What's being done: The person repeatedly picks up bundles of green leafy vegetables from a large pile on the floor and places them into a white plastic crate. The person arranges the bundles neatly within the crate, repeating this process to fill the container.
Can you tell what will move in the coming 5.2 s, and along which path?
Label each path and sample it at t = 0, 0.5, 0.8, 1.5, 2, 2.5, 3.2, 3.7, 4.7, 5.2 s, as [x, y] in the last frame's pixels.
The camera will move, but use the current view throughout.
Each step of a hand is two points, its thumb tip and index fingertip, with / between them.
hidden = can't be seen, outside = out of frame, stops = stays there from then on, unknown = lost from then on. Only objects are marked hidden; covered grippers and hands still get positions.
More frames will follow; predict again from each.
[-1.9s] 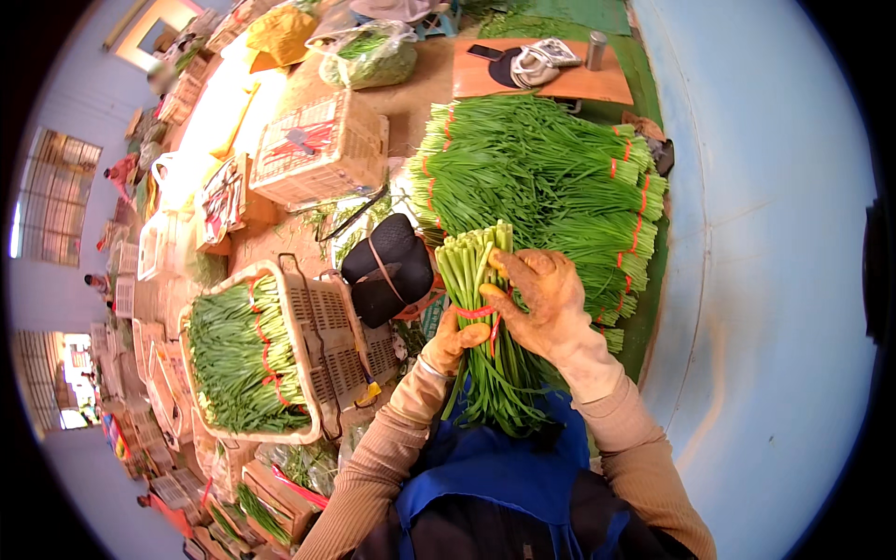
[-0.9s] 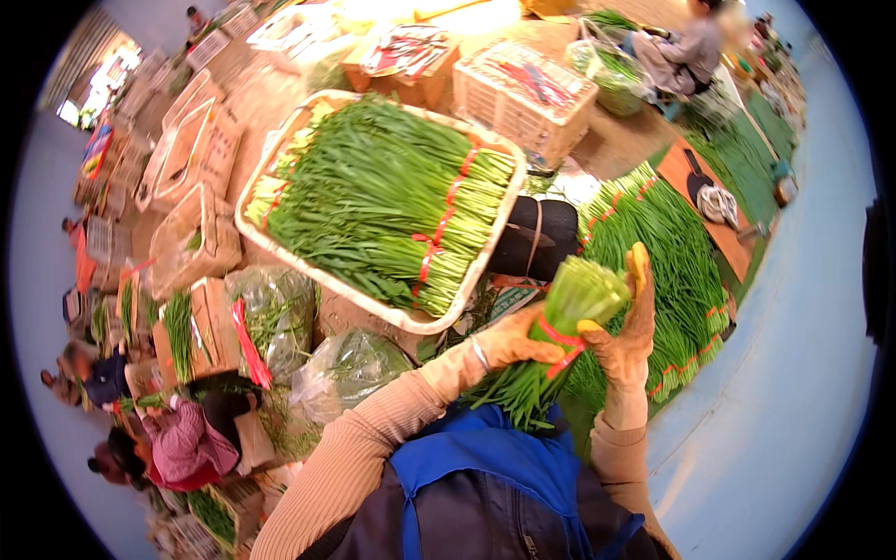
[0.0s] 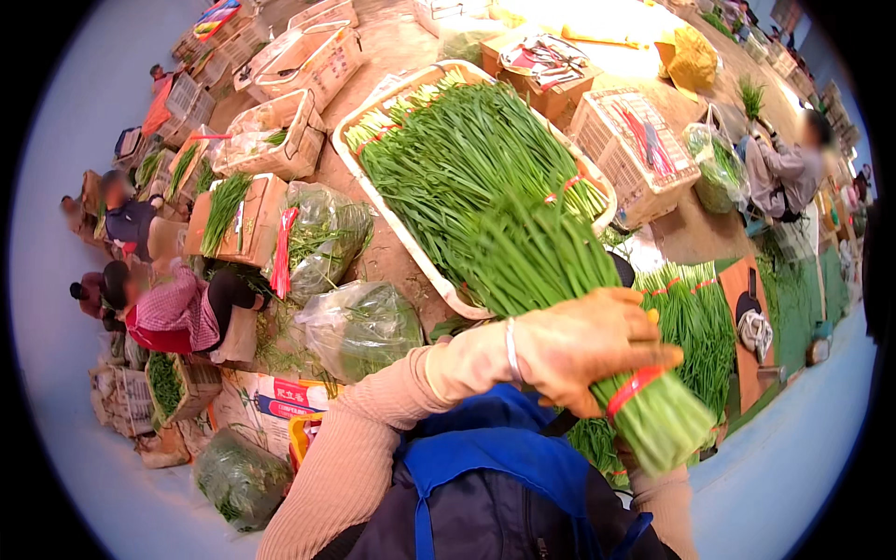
bundle of green chives with red tie: [567, 301] [432, 192] [419, 201] [437, 232] [426, 231] [430, 235] [445, 232] [435, 235] [450, 244] [439, 228]
left hand: [597, 405]/[676, 350] [454, 265]/[475, 229] [417, 218]/[421, 188] [425, 229]/[438, 203] [383, 223]/[426, 207] [394, 211]/[426, 201] [439, 210]/[454, 194] [473, 183]/[490, 164] [485, 181]/[499, 164] [425, 221]/[438, 194]
right hand: [653, 302]/[580, 291] [464, 202]/[467, 178] [430, 235]/[438, 187] [436, 259]/[437, 227] [433, 262]/[433, 224] [408, 255]/[412, 237] [420, 255]/[419, 239] [472, 228]/[508, 201] [437, 270]/[456, 239] [499, 172]/[525, 143]

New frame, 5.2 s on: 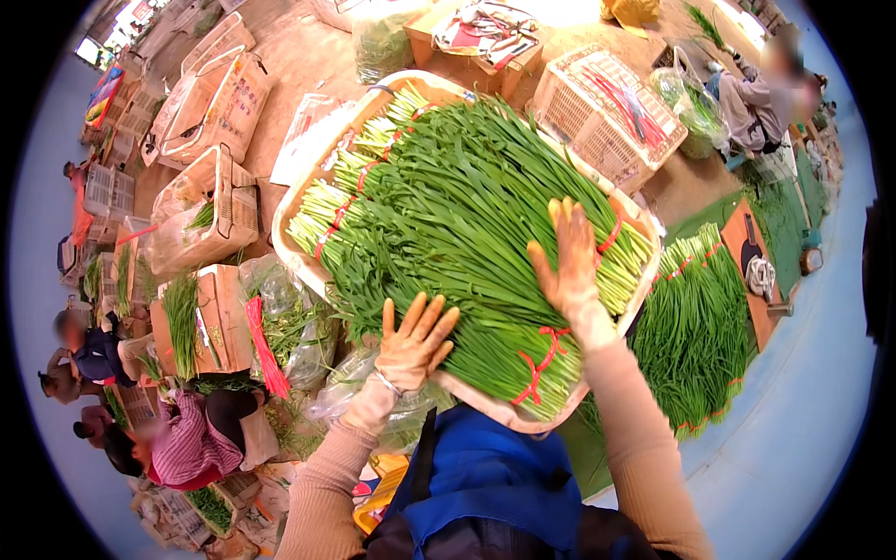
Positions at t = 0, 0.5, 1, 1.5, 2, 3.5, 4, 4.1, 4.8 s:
bundle of green chives with red tie: [476, 357] [476, 350] [474, 350] [475, 348] [457, 343] [457, 343] [465, 343] [463, 352] [456, 339]
left hand: [451, 343]/[459, 309] [467, 309]/[472, 270] [465, 303]/[468, 265] [458, 305]/[463, 270] [513, 171]/[524, 140] [499, 166]/[506, 151] [504, 160]/[511, 146] [504, 160]/[510, 145] [394, 345]/[429, 333]
right hand: [529, 254]/[559, 207] [487, 183]/[492, 143] [515, 181]/[534, 144] unknown

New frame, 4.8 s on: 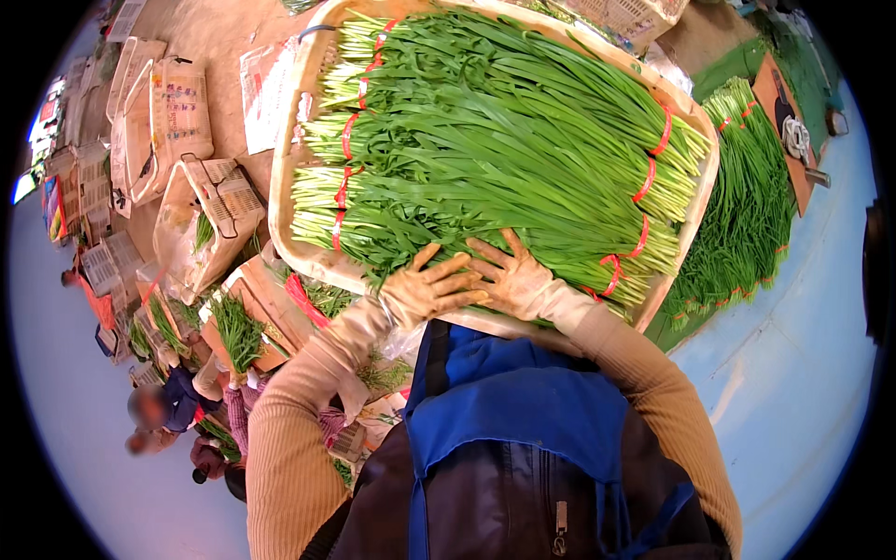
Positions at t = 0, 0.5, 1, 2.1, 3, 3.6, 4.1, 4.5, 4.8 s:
bundle of green chives with red tie: [511, 277] [514, 275] [516, 268] [533, 283] stops
left hand: [450, 310]/[483, 290] [437, 286]/[468, 273] [430, 282]/[462, 270] [525, 169]/[535, 128] [529, 87]/[531, 61] [531, 90]/[537, 63] [473, 64]/[473, 31] [460, 58]/[455, 28] [563, 112]/[572, 73]
right hand: [482, 304]/[464, 271] [493, 306]/[473, 280] [505, 296]/[488, 262] [539, 158]/[564, 105] [534, 117]/[540, 79] [491, 233]/[497, 177] [485, 303]/[465, 256] [476, 303]/[475, 256] [621, 313]/[640, 267]

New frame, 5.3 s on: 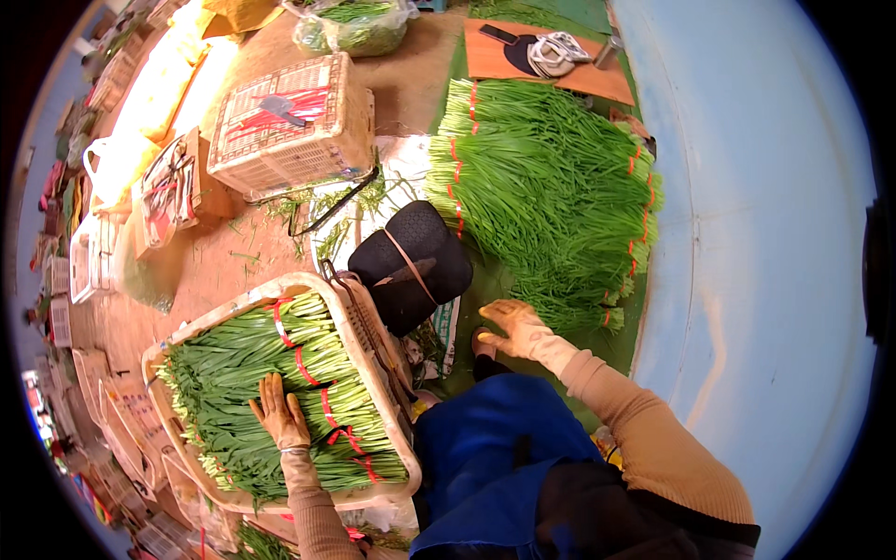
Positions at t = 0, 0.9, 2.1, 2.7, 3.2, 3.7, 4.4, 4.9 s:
bundle of green chives with red tie: hidden [495, 143] [257, 444] [213, 414] [197, 368] [181, 367] [187, 359] [196, 356]
left hand: [287, 395]/[274, 375] [290, 422]/[277, 411] [198, 472]/[204, 373] [163, 430]/[163, 397] [163, 385]/[162, 369] [154, 378]/[158, 363] [173, 350]/[168, 343] [181, 354]/[175, 345]
right hand: [482, 336]/[485, 307] [479, 164]/[476, 144] [234, 397]/[252, 377] [246, 391]/[252, 378] [214, 364]/[202, 331] [171, 392]/[145, 358] [208, 378]/[192, 326] [234, 388]/[203, 338]

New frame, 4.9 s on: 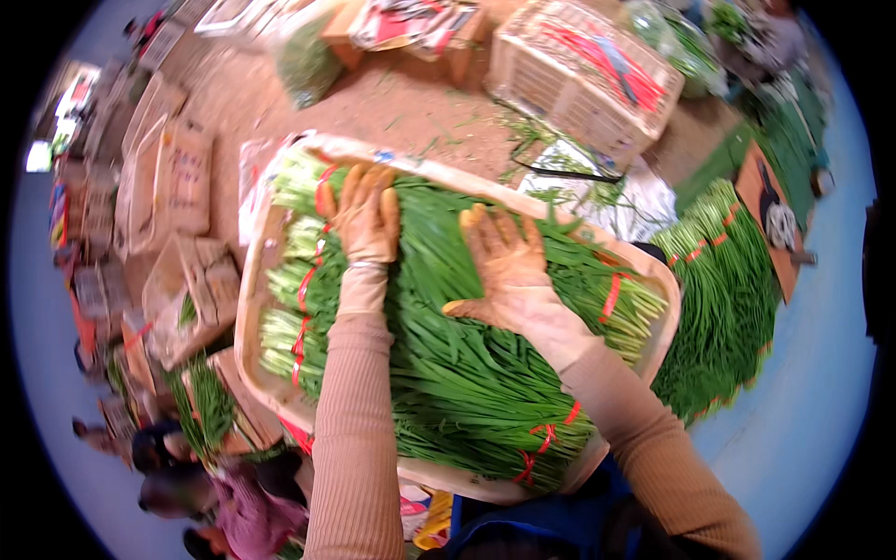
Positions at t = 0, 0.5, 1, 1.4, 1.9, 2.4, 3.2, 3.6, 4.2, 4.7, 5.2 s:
bundle of green chives with red tie: [427, 217] [446, 229] [434, 216] stops
bundle of green chives with red tie: hidden hidden [727, 281] [706, 272] [723, 285] [777, 322] [353, 302] [366, 276] [404, 263] [419, 259] [400, 275]
left hand: [389, 191]/[387, 172] [417, 217]/[415, 185] [474, 237]/[460, 203] [423, 248]/[401, 219] [437, 234]/[412, 210] [758, 387]/[733, 284] [322, 313]/[340, 288] [298, 295]/[288, 279] [342, 246]/[289, 247] [387, 218]/[344, 183] [471, 212]/[470, 199]
right hand: [452, 298]/[470, 211] [457, 294]/[460, 219] [689, 269]/[712, 255] [681, 273]/[700, 247] [714, 289]/[732, 265] [787, 347]/[784, 271] [443, 347]/[404, 266] [442, 292]/[390, 259] [420, 360]/[406, 293] [434, 357]/[410, 302] [431, 356]/[418, 310]

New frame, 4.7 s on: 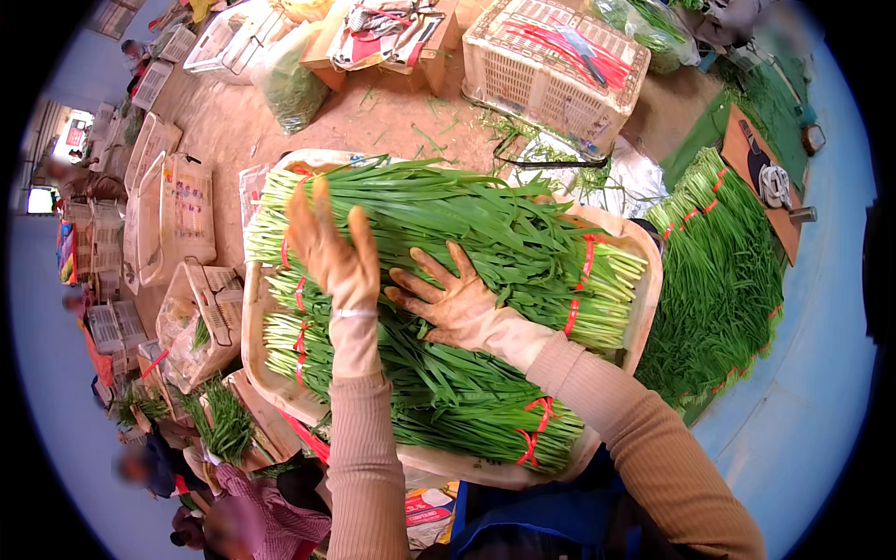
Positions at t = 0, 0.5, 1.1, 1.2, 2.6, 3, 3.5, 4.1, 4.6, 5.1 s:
bundle of green chives with red tie: [413, 196] [404, 208] [412, 215] [416, 211] [396, 203] stops
bundle of green chives with red tie: [399, 252] [385, 268] [384, 258] stops
bundle of green chives with red tie: hidden hidden hidden hidden [712, 249] [782, 256] [622, 319] [330, 325] [361, 312] [373, 317]
left hand: [356, 210]/[316, 183] [437, 199]/[436, 189] [435, 191]/[436, 185] [438, 191]/[439, 184] [404, 227]/[395, 224] [756, 292]/[731, 212] [632, 376]/[616, 319] [305, 346]/[308, 308] [300, 292]/[290, 302] [337, 295]/[316, 269]
right hand: [421, 342]/[392, 291] [418, 341]/[401, 298] [449, 246]/[453, 204] [456, 248]/[460, 205] [709, 256]/[718, 233] [790, 279]/[780, 232] [704, 421]/[655, 294] [421, 356]/[367, 287] [424, 322]/[366, 294] [414, 357]/[384, 313]

